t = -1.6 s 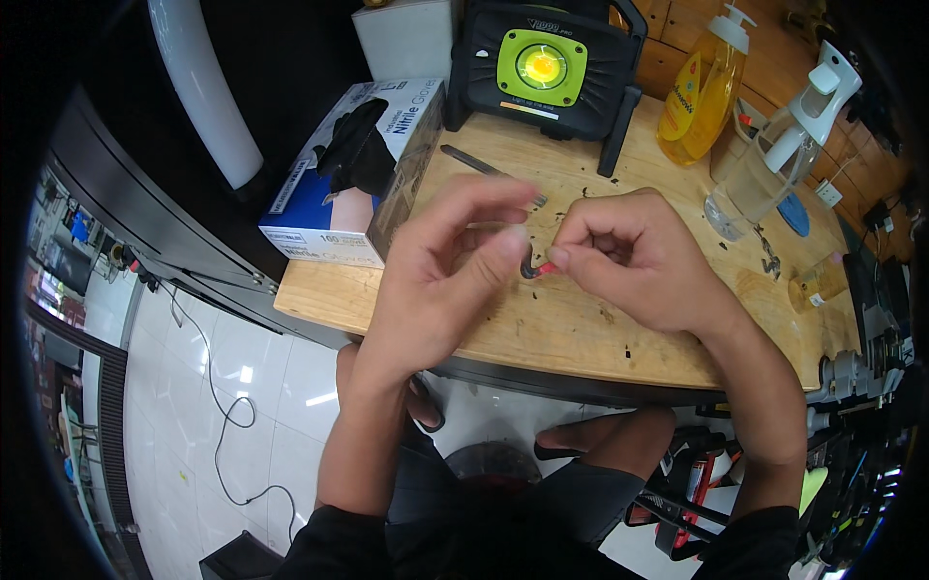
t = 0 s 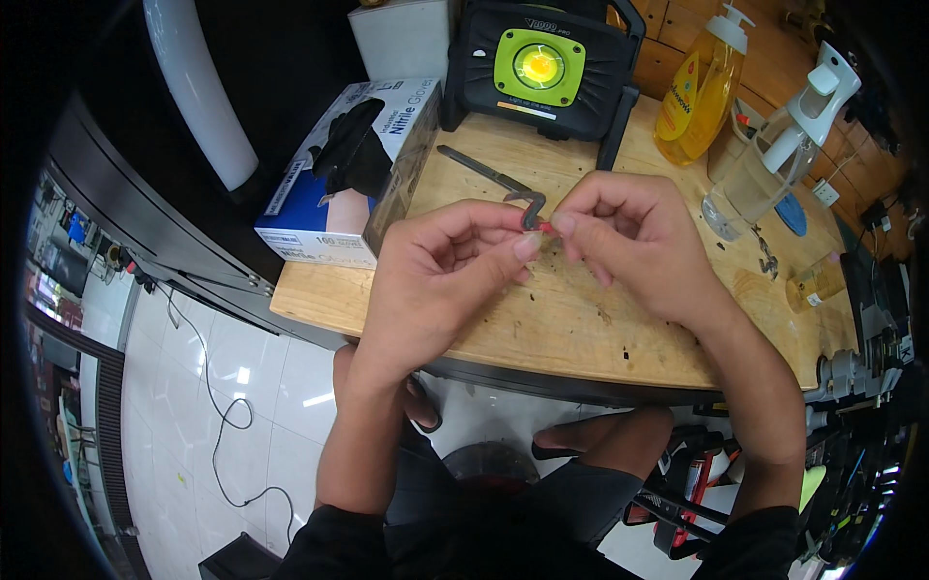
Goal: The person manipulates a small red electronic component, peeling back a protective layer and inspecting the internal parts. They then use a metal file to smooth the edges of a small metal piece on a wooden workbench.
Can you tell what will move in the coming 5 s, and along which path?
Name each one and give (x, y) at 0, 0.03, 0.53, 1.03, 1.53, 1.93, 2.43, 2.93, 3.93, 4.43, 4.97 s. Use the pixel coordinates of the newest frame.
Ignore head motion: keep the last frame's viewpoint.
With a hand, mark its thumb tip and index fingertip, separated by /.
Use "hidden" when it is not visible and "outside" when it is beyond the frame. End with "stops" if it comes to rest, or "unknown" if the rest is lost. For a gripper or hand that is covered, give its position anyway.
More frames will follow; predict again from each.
small curved red piece with dark backing: (530, 212) (530, 215) (535, 245) (542, 217) (546, 231) (535, 244) (517, 237) (525, 254) (535, 297) (530, 291) (527, 297)
left hand: (524, 239)/(530, 217) (523, 238)/(529, 217) (529, 255)/(529, 256) (537, 249)/(544, 242) (538, 254)/(535, 180) (547, 282)/(551, 194) (537, 274)/(522, 208) (536, 285)/(527, 228) (542, 318)/(527, 290) (538, 309)/(524, 284) (540, 324)/(525, 288)
right hand: (558, 229)/(556, 239) (556, 233)/(553, 242) (553, 242)/(546, 231) (571, 206)/(556, 199) (558, 213)/(542, 211) (552, 220)/(536, 222) (544, 250)/(537, 258) (542, 271)/(543, 273) (557, 319)/(567, 313) (554, 313)/(564, 306) (555, 305)/(559, 300)

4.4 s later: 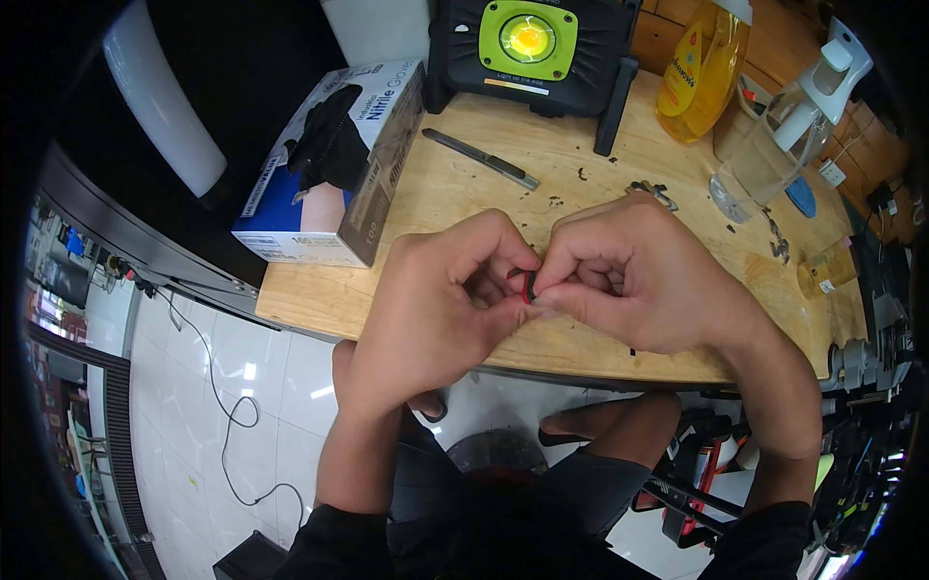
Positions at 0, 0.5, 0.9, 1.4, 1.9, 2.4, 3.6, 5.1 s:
left hand: (537, 303)/(520, 276) (540, 318)/(522, 280) (538, 322)/(520, 285) (542, 327)/(522, 286) (537, 324)/(519, 286) (537, 320)/(513, 287) (533, 323)/(511, 284) (541, 313)/(522, 284)
right hand: (554, 308)/(565, 300) (555, 300)/(559, 293) (556, 308)/(559, 302) (559, 307)/(563, 301) (557, 304)/(561, 302) (548, 306)/(559, 304) (547, 301)/(548, 302) (543, 302)/(545, 314)

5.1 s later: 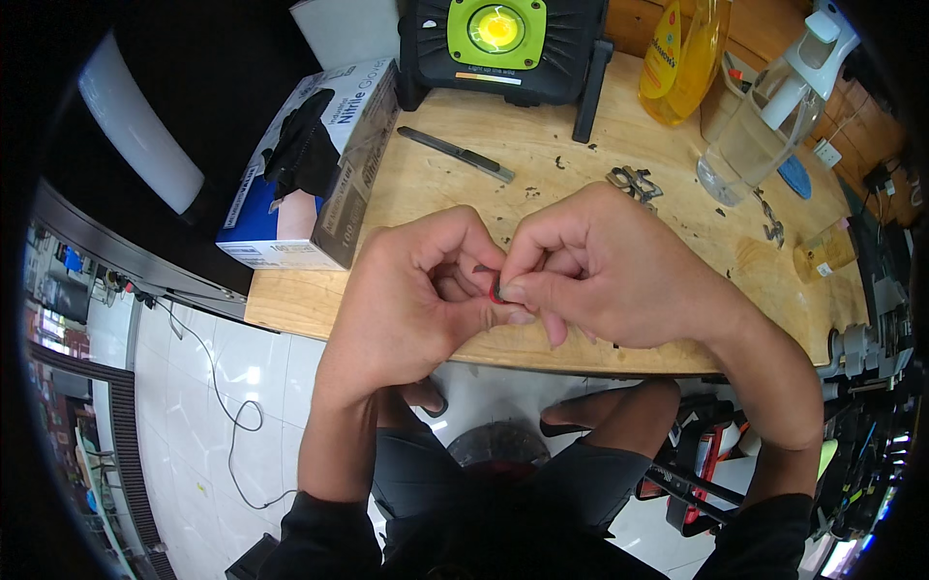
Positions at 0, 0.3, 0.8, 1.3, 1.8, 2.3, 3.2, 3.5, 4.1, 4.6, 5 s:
small curved red piece with dark backing: (495, 286) (495, 289) (493, 285) (501, 278) (504, 256) (493, 241) (498, 240) (498, 239) (502, 249) stops
left hand: (520, 308)/(499, 279) (516, 319)/(493, 277) (516, 310)/(495, 277) (517, 303)/(497, 273) (519, 283)/(516, 239) (510, 278)/(506, 219) (508, 273)/(506, 217) (510, 271)/(505, 219) (514, 278)/(509, 232) stops
right hand: (520, 297)/(524, 309) (515, 306)/(523, 306) (526, 295)/(528, 307) (531, 300)/(535, 286) (531, 271)/(540, 263) (528, 265)/(542, 254) (528, 257)/(524, 254) (528, 249)/(525, 252) (525, 260)/(525, 267) stops

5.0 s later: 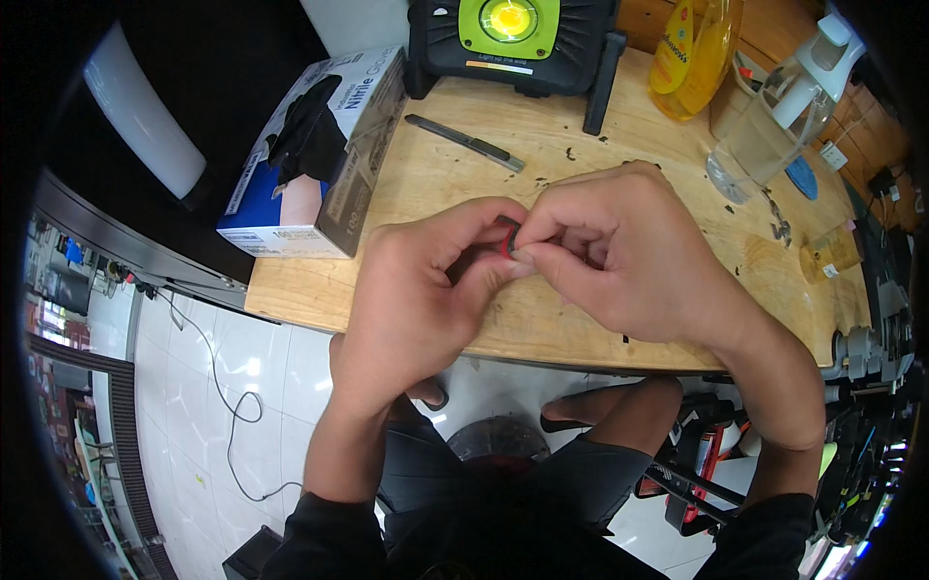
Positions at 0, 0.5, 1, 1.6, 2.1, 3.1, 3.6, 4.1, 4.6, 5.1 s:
small curved red piece with dark backing: (509, 241) (515, 238) (512, 227) (509, 223) (511, 226) (506, 220) (508, 222) (508, 226) (507, 223) (510, 218)
left hand: (518, 267)/(514, 220) (511, 260)/(516, 214) (514, 257)/(523, 208) (510, 255)/(521, 203) (513, 255)/(525, 208) (514, 247)/(511, 199) (511, 252)/(509, 207) (512, 252)/(512, 209) (507, 253)/(517, 207) (512, 249)/(517, 204)
right hand: (538, 253)/(539, 259) (535, 260)/(547, 251) (535, 250)/(543, 241) (539, 246)/(541, 241) (539, 248)/(541, 244) (541, 230)/(535, 226) (539, 237)/(535, 236) (531, 245)/(542, 241) (529, 244)/(537, 239) (537, 242)/(538, 233)

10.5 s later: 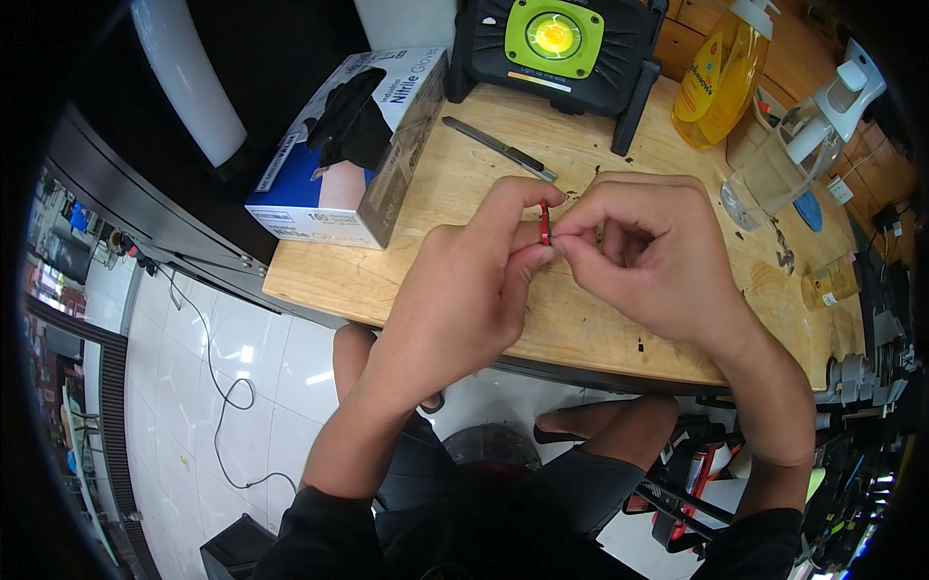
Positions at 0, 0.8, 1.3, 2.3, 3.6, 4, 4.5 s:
small curved red piece with dark backing: (544, 223) (550, 228) (553, 229) (546, 222) (544, 227) (560, 236) (546, 244)
left hand: (543, 254)/(548, 206) (542, 260)/(551, 210) (533, 264)/(555, 204) (535, 246)/(544, 177) (546, 257)/(551, 194) (553, 269)/(564, 211) (543, 274)/(571, 216)
right hand: (569, 250)/(579, 243) (572, 261)/(589, 254) (589, 252)/(604, 238) (570, 246)/(583, 236) (567, 237)/(578, 222) (570, 257)/(582, 235) (572, 253)/(577, 249)

